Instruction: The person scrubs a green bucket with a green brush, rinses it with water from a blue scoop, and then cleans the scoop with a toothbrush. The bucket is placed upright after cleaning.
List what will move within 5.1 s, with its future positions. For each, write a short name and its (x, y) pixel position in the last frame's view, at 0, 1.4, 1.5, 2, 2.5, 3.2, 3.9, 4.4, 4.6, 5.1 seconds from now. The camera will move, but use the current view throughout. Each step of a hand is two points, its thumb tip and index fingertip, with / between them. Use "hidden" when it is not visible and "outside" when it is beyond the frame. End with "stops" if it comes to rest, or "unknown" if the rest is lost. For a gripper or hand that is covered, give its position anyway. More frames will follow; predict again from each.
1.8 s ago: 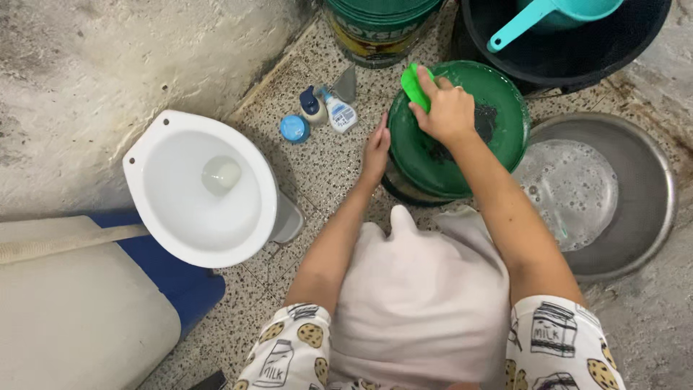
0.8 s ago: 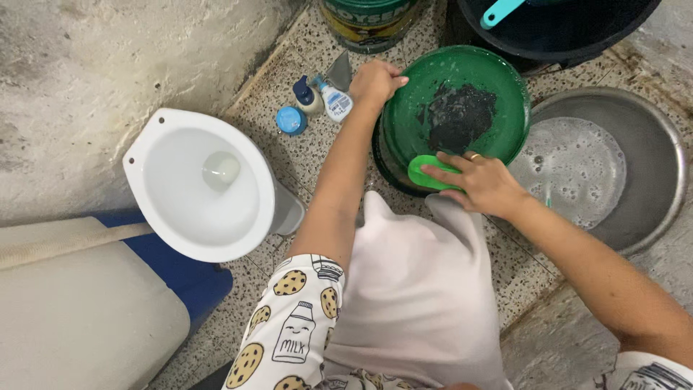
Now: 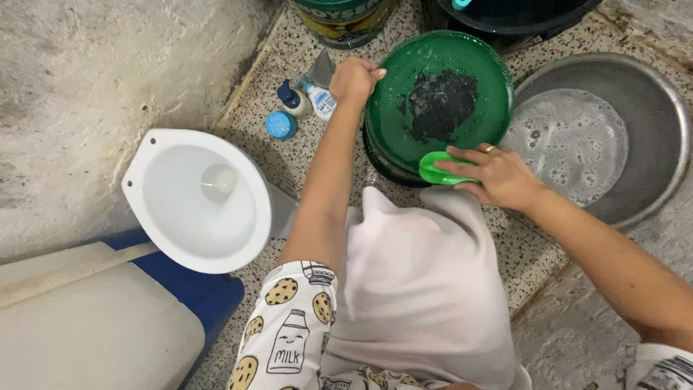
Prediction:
green scrub brush: (445, 169) (508, 123) (518, 99) (518, 83) (517, 55) (404, 21) (388, 52) (406, 68) (447, 24) (396, 40)
left hand: (384, 73)/(375, 66) (378, 68)/(385, 52) (378, 67)/(385, 54) (379, 66)/(385, 53) (378, 68)/(385, 54) (372, 72)/(375, 60) (366, 69)/(365, 67) (354, 70)/(347, 67) (361, 68)/(348, 67) (366, 67)/(349, 65)
right hand: (455, 189)/(434, 163) (491, 149)/(510, 107) (493, 119)/(516, 80) (497, 109)/(523, 68) (496, 87)/(515, 43) (398, 54)/(402, 8) (384, 81)/(386, 39) (403, 99)/(409, 53) (432, 57)/(450, 6) (392, 73)/(391, 26)

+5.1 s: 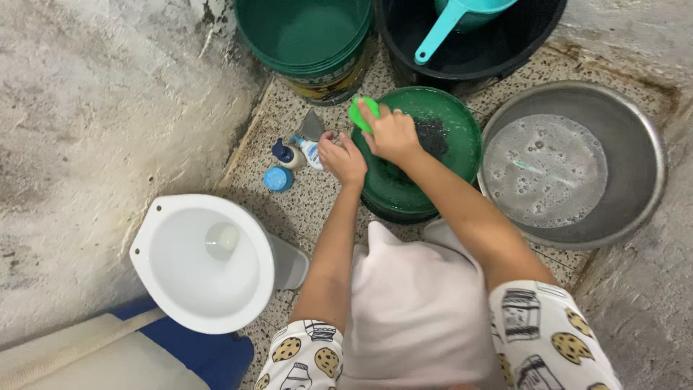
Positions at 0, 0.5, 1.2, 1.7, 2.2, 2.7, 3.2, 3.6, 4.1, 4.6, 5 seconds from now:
green paint bucket with yellow labels: (416, 154) (416, 154) (418, 151) (417, 155) (419, 156) (417, 156) (412, 160) (418, 158) (426, 157) (401, 167) (355, 184)
green scrub brush: (365, 115) (460, 113) (363, 150) (408, 161) (520, 167) (534, 205) (503, 216) stops
left hand: (344, 132)/(330, 132) (353, 133)/(335, 130) (345, 137)/(334, 132) (357, 136)/(335, 135) (356, 136)/(336, 135) (347, 141)/(331, 142) (365, 208)/(368, 211) (373, 215)/(377, 206) (382, 216)/(386, 215) (342, 232)/(340, 225) (324, 237)/(307, 228)
right hand: (368, 136)/(361, 99) (456, 125)/(475, 87) (379, 168)/(374, 135) (417, 176)/(411, 145) (513, 176)/(538, 142) (537, 173)/(555, 153) (478, 168)/(481, 153) (486, 156)/(482, 152) (497, 154)/(494, 150) (501, 163)/(492, 156) (479, 133)/(480, 132)

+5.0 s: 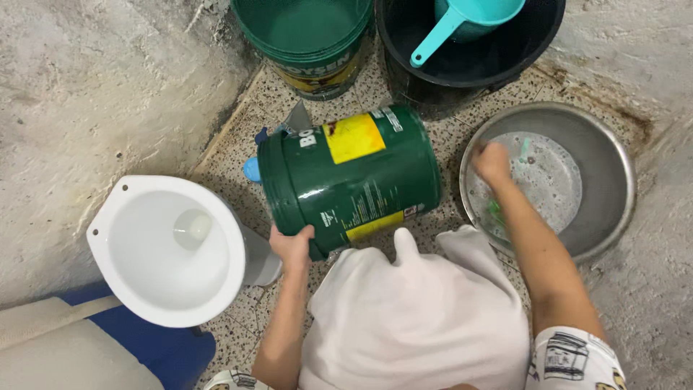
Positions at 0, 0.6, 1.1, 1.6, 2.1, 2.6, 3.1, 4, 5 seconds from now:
green paint bucket with yellow labels: (349, 180) (379, 170) (384, 169) (389, 166) (386, 164) (388, 167) (388, 165) (355, 163) (375, 145)
turquoise water scoop: (471, 15) outside (468, 15) (437, 70) (294, 296) outside (351, 310) (517, 143) (451, 64)
left hand: (310, 229)/(294, 217) (347, 203)/(327, 191) (343, 194)/(300, 164) (355, 186)/(371, 144) (350, 191)/(367, 140) (355, 188)/(363, 146) (356, 180)/(371, 142) (367, 187)/(346, 168) (375, 229)/(379, 219)
right hand: (474, 147)/(475, 146) (423, 57)/(453, 29) (480, 70)/(492, 56) (521, 98)/(520, 93) (468, 162)/(460, 149) (437, 188)/(431, 168) (482, 216)/(480, 186) (546, 153)/(551, 142) (515, 79)/(513, 84)

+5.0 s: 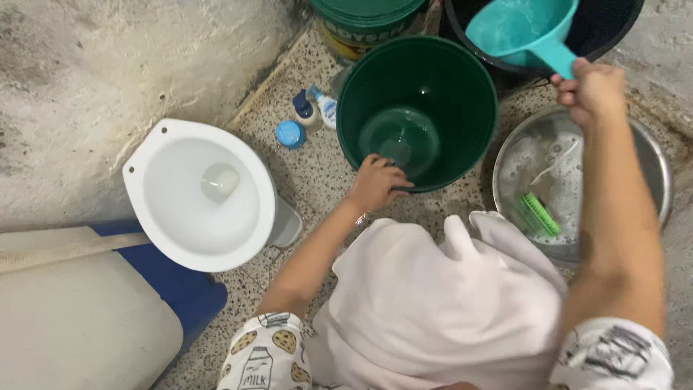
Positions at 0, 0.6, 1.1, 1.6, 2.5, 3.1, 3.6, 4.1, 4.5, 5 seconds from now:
green paint bucket with yellow labels: (416, 114) (411, 120) (411, 120) (415, 110) (338, 112) (306, 107) (254, 109) (250, 100) (345, 126) (385, 137)
turquoise water scoop: (525, 29) (512, 30) (438, 61) (540, 19) outside stops
left hand: (405, 196)/(411, 187) (420, 68)/(426, 65) (387, 108)/(393, 99) (354, 136)/(351, 142) (303, 156)/(308, 149) (292, 191)/(299, 181) (275, 193)/(286, 177) (268, 189)/(278, 175) (309, 172)/(298, 151) (347, 178)/(315, 150)
right hand: (574, 64)/(569, 69) (555, 86)/(553, 80) (487, 151)/(492, 139) (557, 68)/(552, 73) (401, 101)/(425, 95) (232, 190)/(216, 107) (201, 223)/(152, 158) (192, 221)/(132, 151) (403, 111)/(420, 91) (461, 148)/(460, 130)

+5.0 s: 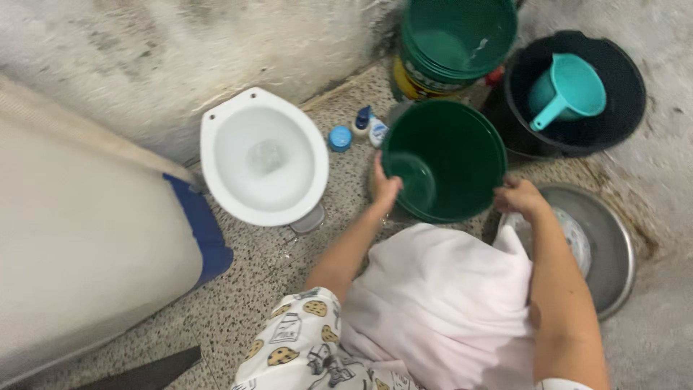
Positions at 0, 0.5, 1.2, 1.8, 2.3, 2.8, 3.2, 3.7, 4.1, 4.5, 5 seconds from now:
green paint bucket with yellow labels: (443, 161) (425, 133) (431, 128) (429, 126) (430, 126) (425, 124) (421, 122) (410, 113) stops
turquoise water scoop: (567, 90) (567, 90) (599, 85) (553, 91) (561, 83) (563, 89) (563, 89) (552, 111) (533, 130) (565, 105) (584, 77)
black water bucket: (568, 95) (568, 95) (568, 95) (568, 95) (568, 95) (575, 92) (562, 117) (547, 125) stops
left hand: (398, 184)/(380, 153) (377, 154)/(359, 145) (392, 152)/(367, 122) (384, 152)/(367, 122) (384, 152)/(366, 122) (382, 151)/(362, 123) (375, 150)/(357, 123) (370, 146)/(347, 118) stops
right hand: (496, 193)/(496, 180) (502, 187)/(510, 180) (542, 116)/(543, 115) (553, 130)/(558, 125) (529, 119)/(538, 111) (526, 129)/(530, 141) (519, 161)/(523, 172) (522, 149)/(530, 140) (497, 155)/(496, 158) (521, 146)/(523, 142) (528, 166)/(539, 152)

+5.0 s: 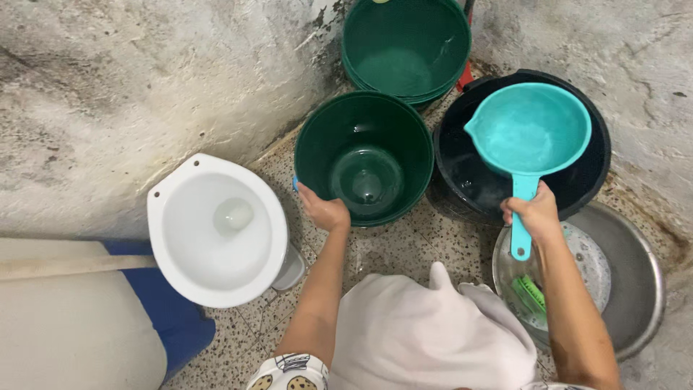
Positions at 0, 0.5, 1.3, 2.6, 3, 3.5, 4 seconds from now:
turquoise water scoop: (528, 138) (474, 130) (502, 112) (529, 127) (509, 106) (470, 98) (478, 95)
left hand: (328, 202)/(296, 182) (330, 206)/(296, 185) (332, 211)/(295, 197) stops
right hand: (506, 202)/(516, 183) (469, 204)/(485, 191) (479, 190)/(493, 167) (498, 181)/(505, 173) (479, 193)/(484, 180) (455, 189)/(465, 174) (483, 185)/(490, 165)

